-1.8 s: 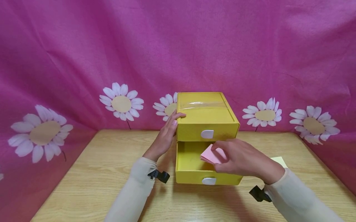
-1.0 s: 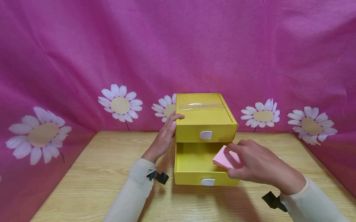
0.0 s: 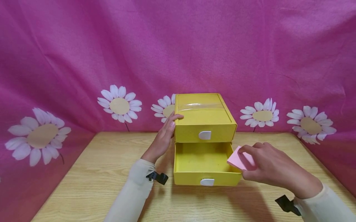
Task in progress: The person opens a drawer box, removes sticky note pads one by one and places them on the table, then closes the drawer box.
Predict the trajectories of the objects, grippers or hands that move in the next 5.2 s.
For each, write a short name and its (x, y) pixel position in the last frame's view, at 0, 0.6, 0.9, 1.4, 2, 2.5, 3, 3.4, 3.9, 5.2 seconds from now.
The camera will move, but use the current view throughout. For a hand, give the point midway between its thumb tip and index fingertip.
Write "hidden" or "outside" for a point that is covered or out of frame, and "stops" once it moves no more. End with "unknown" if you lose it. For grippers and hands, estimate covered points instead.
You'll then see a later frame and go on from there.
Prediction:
pink sticky note pad: (240, 160) (242, 161) (242, 161) (245, 159) (250, 157) (253, 156) (253, 156) (252, 159) (251, 162) (247, 167)
right hand: (241, 161) (241, 162) (240, 163) (243, 160) (247, 157) (249, 156) (249, 157) (250, 162) (248, 164) (248, 171)

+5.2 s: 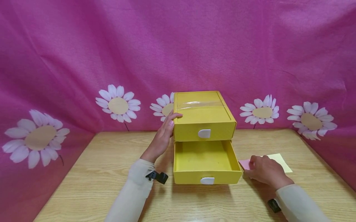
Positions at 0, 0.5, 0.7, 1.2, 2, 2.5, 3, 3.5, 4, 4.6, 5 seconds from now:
pink sticky note pad: (248, 165) (248, 165) (249, 164) (249, 164) (247, 163) (247, 162) (255, 164) stops
right hand: (248, 169) (249, 167) (249, 167) (248, 168) (248, 168) (248, 164) (244, 156) (239, 149) (239, 146) (237, 147) (233, 153)

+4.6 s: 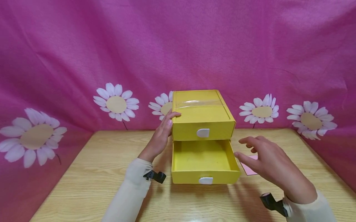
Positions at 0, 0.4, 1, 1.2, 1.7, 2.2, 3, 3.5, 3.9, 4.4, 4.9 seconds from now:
yellow drawer with white tab handle: (205, 170) (205, 170) (205, 170) (205, 170) (205, 170) (204, 171) (204, 170) (204, 169) (204, 167) (204, 164) (204, 162)
right hand: (235, 147) (232, 153) (226, 164) (222, 170) (215, 177) (212, 179) (212, 178) (213, 176) (214, 174) (213, 170) (211, 167)

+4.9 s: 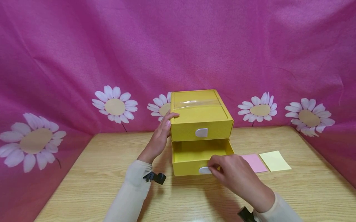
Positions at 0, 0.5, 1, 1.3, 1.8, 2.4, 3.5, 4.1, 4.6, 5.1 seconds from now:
yellow drawer with white tab handle: (203, 162) (203, 159) (203, 157) (203, 156) (202, 154) (202, 153) (201, 151) stops
right hand: (210, 167) (209, 164) (208, 162) (208, 161) (208, 158) (207, 156) (207, 151) (206, 150) stops

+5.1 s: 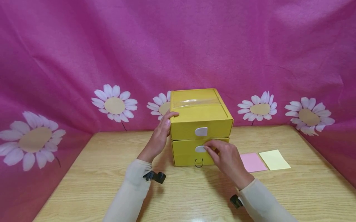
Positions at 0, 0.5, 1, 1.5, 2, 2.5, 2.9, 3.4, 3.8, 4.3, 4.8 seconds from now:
right hand: (205, 147) (205, 146) (205, 146) (206, 146) (206, 146) (207, 146) (205, 151) (205, 158) (203, 162) (201, 165) (202, 166)

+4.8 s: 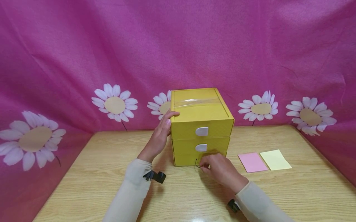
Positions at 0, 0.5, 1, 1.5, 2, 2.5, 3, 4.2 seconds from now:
yellow drawer with ring pull: (199, 160) (199, 159) (199, 160) (199, 161) (200, 162) (200, 163) (200, 164) (199, 167)
right hand: (202, 166) (202, 165) (203, 166) (204, 168) (204, 170) (205, 172) (206, 174) (206, 178)

